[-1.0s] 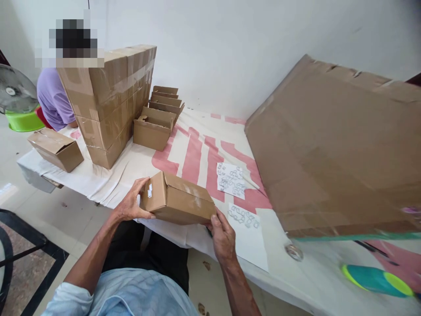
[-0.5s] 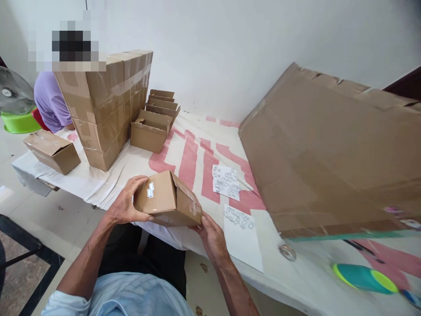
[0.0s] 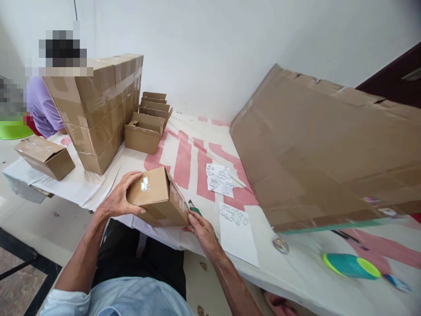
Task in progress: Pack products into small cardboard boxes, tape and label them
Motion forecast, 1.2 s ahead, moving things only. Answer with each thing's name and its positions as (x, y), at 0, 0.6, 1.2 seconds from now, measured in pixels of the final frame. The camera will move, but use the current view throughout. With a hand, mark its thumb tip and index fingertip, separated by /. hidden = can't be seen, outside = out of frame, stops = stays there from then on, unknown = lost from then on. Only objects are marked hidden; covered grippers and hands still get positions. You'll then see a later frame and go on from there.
right hand: (188, 214)/(183, 210) (157, 187)/(153, 189) (152, 185)/(155, 193)

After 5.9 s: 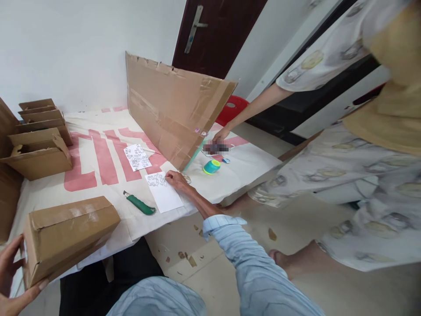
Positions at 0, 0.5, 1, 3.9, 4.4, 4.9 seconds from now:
small cardboard box with white label: hidden hidden (77, 240) (81, 246) (81, 251) (80, 250)
right hand: (168, 179)/(167, 180) (166, 174)/(167, 171) (165, 178)/(167, 179) (50, 234)/(55, 238) (57, 226)/(59, 236) (54, 231)/(54, 242)

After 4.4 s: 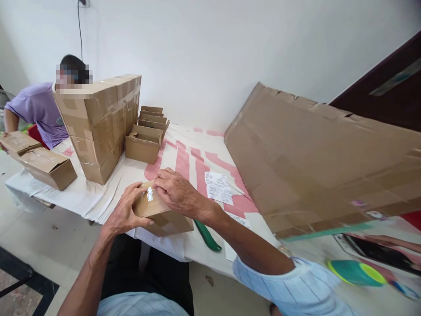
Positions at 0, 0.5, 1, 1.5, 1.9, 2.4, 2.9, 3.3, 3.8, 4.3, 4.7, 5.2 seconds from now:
small cardboard box with white label: (164, 213) (164, 212) (139, 206) (146, 206) (150, 207) (168, 210) (163, 214) (161, 217) (159, 217) (161, 210) (163, 208) (165, 202)
green utility knife: (207, 236) (207, 236) (207, 236) (207, 236) (207, 236) (202, 222) (212, 215) (167, 200) (158, 199) (167, 192) (227, 194) (208, 232)
left hand: (152, 224)/(150, 190) (151, 223)/(150, 196) (119, 223)/(113, 191) (109, 215)/(106, 195) (113, 214)/(112, 194) (143, 226)/(134, 190) (141, 227)/(136, 203) (142, 228)/(140, 199) (142, 228)/(140, 199) (140, 221)/(137, 195) (140, 220)/(137, 188) (144, 217)/(134, 179)
right hand: (159, 185)/(155, 193) (156, 187)/(150, 194) (191, 206)/(187, 203) (169, 222)/(168, 212) (173, 219)/(171, 210) (200, 221)/(198, 216) (214, 220)/(210, 218) (168, 201)/(165, 204) (160, 198)/(161, 204) (168, 192)/(178, 196) (226, 200)/(217, 198) (209, 212)/(201, 204)

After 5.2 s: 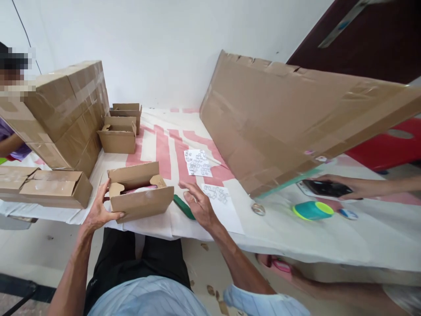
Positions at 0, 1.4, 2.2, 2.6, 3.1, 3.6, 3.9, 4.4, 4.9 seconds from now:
small cardboard box with white label: (139, 195) (143, 200) (142, 198) (144, 203) (143, 198) stops
pack of wet wipes: (139, 189) (139, 189) (136, 198) (139, 189) (129, 165) (129, 144) (131, 153) (131, 135) (136, 122)
left hand: (125, 213)/(110, 178) (124, 203)/(116, 182) (123, 221)/(111, 182) (120, 219)/(113, 185) (123, 176)/(112, 141) (124, 152)/(121, 140) (127, 157)/(124, 153) (126, 149)/(121, 136) (127, 139)/(124, 125)
right hand: (183, 193)/(177, 187) (160, 190)/(157, 190) (145, 205)/(141, 193) (155, 184)/(145, 170) (155, 141)/(148, 140) (144, 150)/(141, 141) (145, 154)/(142, 153) (150, 138)/(145, 136) (160, 128)/(152, 130)

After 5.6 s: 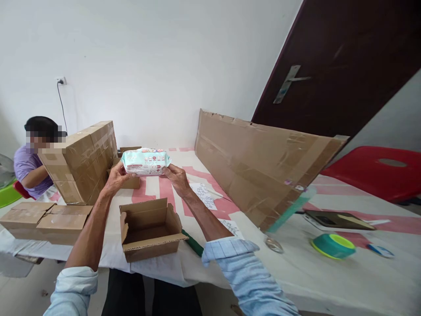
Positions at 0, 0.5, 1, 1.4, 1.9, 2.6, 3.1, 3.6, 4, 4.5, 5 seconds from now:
small cardboard box with white label: (150, 230) (150, 230) (150, 230) (150, 230) (150, 230) (150, 230) (150, 230) (150, 230) (150, 230) (150, 230) (167, 232)
green utility knife: (193, 244) (193, 244) (193, 244) (194, 243) (195, 243) (195, 242) (196, 244) (194, 241) (192, 241) (198, 248) (205, 261)
pack of wet wipes: (146, 162) (144, 173) (136, 183) (132, 188) (130, 187) (129, 187) (131, 178) stops
right hand: (163, 168)/(157, 168) (156, 179)/(154, 176) (178, 195)/(174, 190) (192, 249)/(189, 238) (194, 246)/(191, 238) (194, 246)/(192, 238) (198, 250)/(194, 239) (194, 247)/(191, 239) (194, 245)/(190, 238) (197, 251)/(194, 242) (198, 258)/(205, 258)

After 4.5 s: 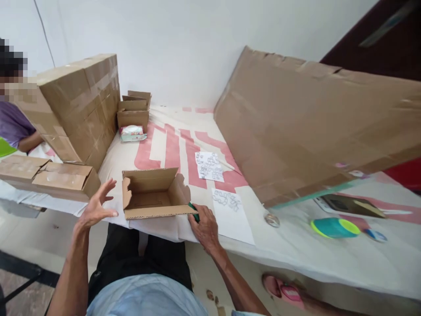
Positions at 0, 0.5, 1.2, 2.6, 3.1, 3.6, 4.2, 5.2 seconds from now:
small cardboard box with white label: (155, 195) (168, 200) (147, 199) hidden (129, 142) (128, 136) stops
small taped cardboard box: (67, 181) (67, 181) (67, 181) (67, 181) (67, 181) (67, 181) (70, 187) (148, 200)
green utility knife: (195, 212) (197, 223) (191, 213) hidden hidden (189, 209) stops
left hand: (119, 211)/(114, 178) (146, 229)/(136, 188) (126, 221)/(118, 186) (125, 205)/(125, 195) (139, 161)/(136, 157) (149, 162)/(147, 152) (67, 197)/(88, 169) (115, 196)/(111, 157)
right hand: (192, 213)/(190, 206) (192, 218)/(196, 218) (192, 215)/(190, 206) unknown

